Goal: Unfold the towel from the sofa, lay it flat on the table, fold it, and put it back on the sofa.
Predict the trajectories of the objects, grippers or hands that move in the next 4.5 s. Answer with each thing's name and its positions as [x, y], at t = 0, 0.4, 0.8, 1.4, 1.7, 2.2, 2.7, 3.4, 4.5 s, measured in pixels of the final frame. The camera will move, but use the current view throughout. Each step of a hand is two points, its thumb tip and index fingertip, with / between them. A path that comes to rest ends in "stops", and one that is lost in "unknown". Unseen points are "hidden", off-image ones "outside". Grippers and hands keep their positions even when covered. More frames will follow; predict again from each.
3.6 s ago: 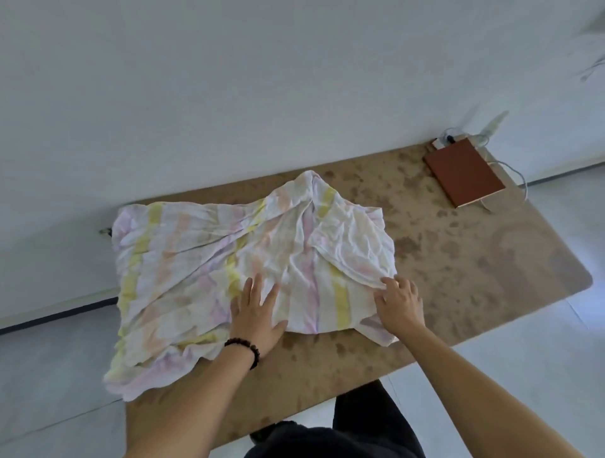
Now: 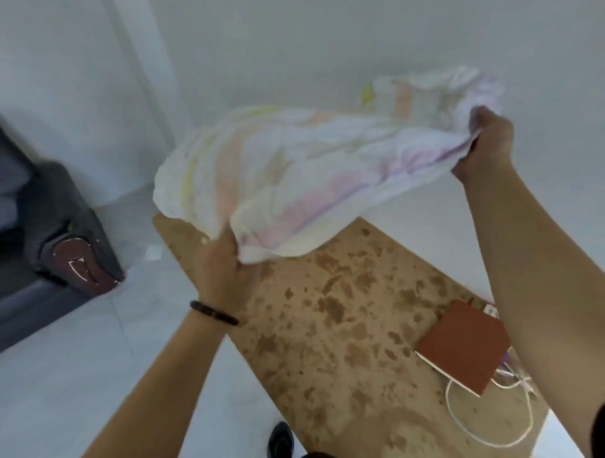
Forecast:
white towel with pastel stripes: [298, 165] [274, 267] [271, 267] [291, 276] [310, 277] [324, 282] [324, 282] [324, 282] [292, 275]
left hand: [247, 224]/[239, 222] [322, 409]/[306, 418] [311, 418]/[304, 422] [373, 425]/[374, 429] outside [322, 436]/[328, 399] [235, 319]/[236, 293] [168, 219]/[175, 202] [218, 173]/[225, 178]
right hand: [456, 115]/[457, 96] [447, 314]/[439, 304] [371, 299]/[372, 304] [460, 304]/[464, 309] [491, 354]/[515, 344] [396, 413]/[416, 388] [319, 338]/[339, 316] [185, 235]/[201, 223] [154, 215]/[169, 215]

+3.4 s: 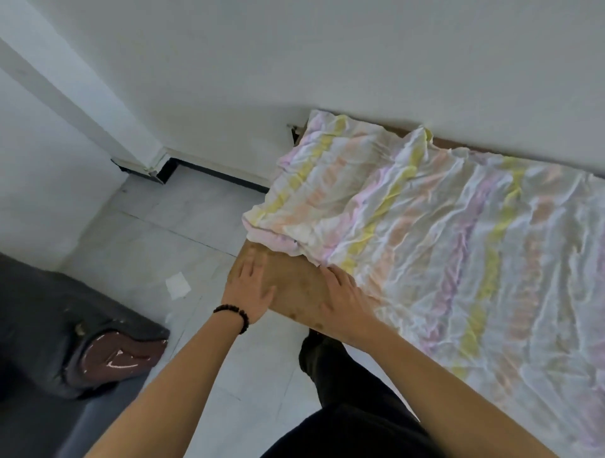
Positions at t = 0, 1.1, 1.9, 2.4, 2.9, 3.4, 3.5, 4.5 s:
white towel with pastel stripes: [473, 246] [439, 259] [449, 244] [401, 207] [346, 186] [322, 186] [317, 183] [401, 253]
left hand: [273, 284]/[261, 252] [269, 171]/[270, 171] [276, 101]/[294, 105] [295, 38]/[304, 52] [258, 40]/[276, 70] [240, 60]/[250, 77] [238, 60]/[248, 77] [397, 58]/[398, 81]
right hand: [319, 298]/[323, 267] [237, 284]/[254, 272] [252, 243]/[267, 246] [191, 248]/[220, 254] [154, 241]/[177, 236] [131, 248]/[142, 258] [129, 246]/[136, 257] [317, 395]/[296, 385]

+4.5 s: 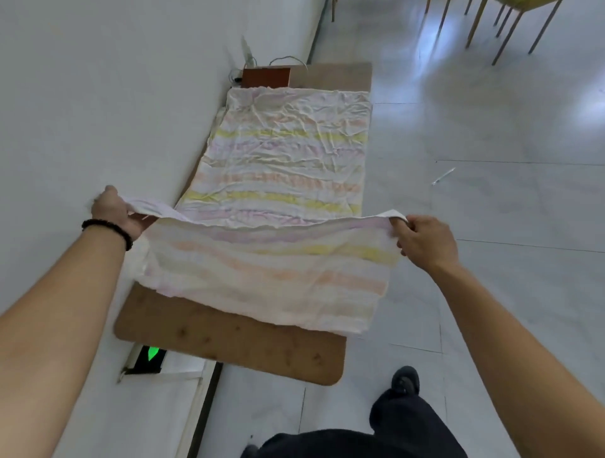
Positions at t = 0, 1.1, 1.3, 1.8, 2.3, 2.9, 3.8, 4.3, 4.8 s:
white towel with pastel stripes: [279, 208] [308, 141] [305, 145] [293, 141] [293, 141] [287, 148] [307, 140] [336, 190] [348, 180]
left hand: [116, 190]/[131, 202] [244, 59]/[249, 65] [253, 62]/[263, 75] [288, 110]/[272, 120] [345, 172]/[328, 193] [269, 193]/[273, 199] [361, 190]/[371, 204] [369, 218]/[374, 222] [401, 219]/[393, 220]
right hand: [395, 218]/[396, 241] [393, 71]/[397, 79] [385, 92]/[390, 99] [361, 99]/[356, 91] [364, 150]/[350, 142] [330, 205]/[320, 193] [369, 164]/[369, 169] [373, 194]/[372, 203] [384, 163]/[375, 175]

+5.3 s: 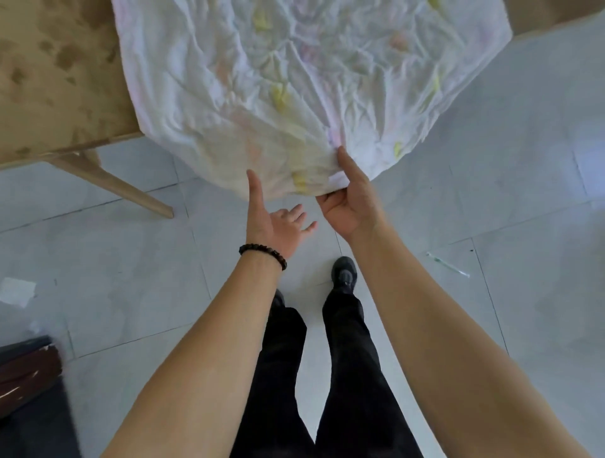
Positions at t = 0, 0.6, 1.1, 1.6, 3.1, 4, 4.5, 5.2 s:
white towel with pastel stripes: [307, 66] [297, 83] [307, 61] [313, 60] outside outside outside outside
left hand: [256, 166]/[286, 209] [218, 165]/[230, 159] [235, 162]/[236, 154] [211, 170]/[225, 165] [133, 133]/[147, 125] outside outside outside
right hand: [333, 154]/[318, 155] [394, 111]/[365, 116] [376, 102]/[332, 110] [457, 110]/[422, 110] [500, 82]/[477, 94] outside outside outside

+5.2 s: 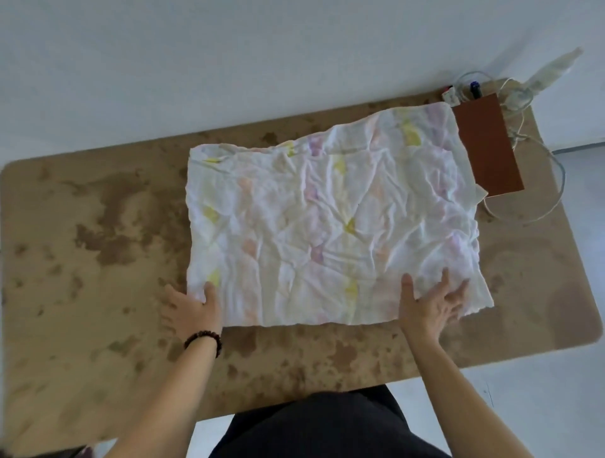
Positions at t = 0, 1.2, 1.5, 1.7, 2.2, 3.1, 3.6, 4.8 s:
white towel with pastel stripes: [331, 225] [265, 299] [268, 311] [267, 312] [261, 307] [251, 308] [195, 319] [154, 367]
left hand: [208, 283]/[169, 291] [116, 403]/[103, 400] [198, 401]/[151, 398] [307, 403]/[276, 364] [399, 400]/[371, 342] [313, 417]/[319, 404] [128, 419]/[133, 409] outside/[60, 443]
right hand: [404, 276]/[443, 269] [353, 408]/[356, 401] [392, 381]/[395, 378] [419, 364]/[422, 357] [422, 263]/[424, 268] [334, 233]/[334, 230] [157, 239]/[161, 242] [213, 389]/[206, 377]

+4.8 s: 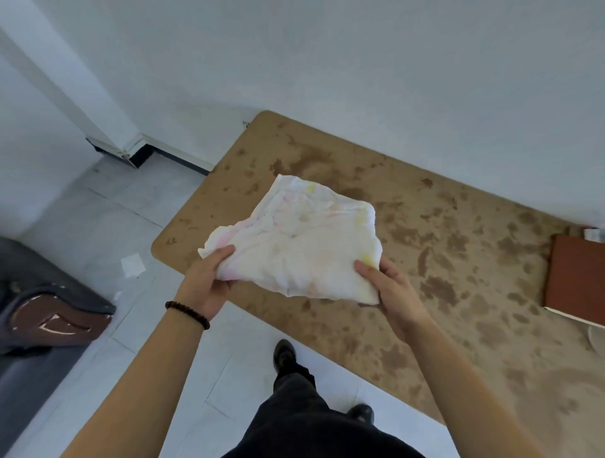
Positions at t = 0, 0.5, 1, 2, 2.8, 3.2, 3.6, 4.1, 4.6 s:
white towel with pastel stripes: [302, 244] [302, 277] [309, 246] [317, 288] [306, 319] [239, 330] [56, 362] outside outside
left hand: [235, 247]/[238, 240] [223, 295]/[229, 296] [289, 220]/[273, 200] [303, 304]/[300, 272] [297, 329]/[292, 328] [198, 332]/[194, 312] outside/[5, 331] outside outside
right hand: [358, 263]/[352, 257] [355, 310]/[347, 307] [358, 234]/[364, 237] [354, 303]/[365, 302] [313, 303]/[336, 286] [268, 298]/[267, 289] [77, 308]/[90, 320] outside outside

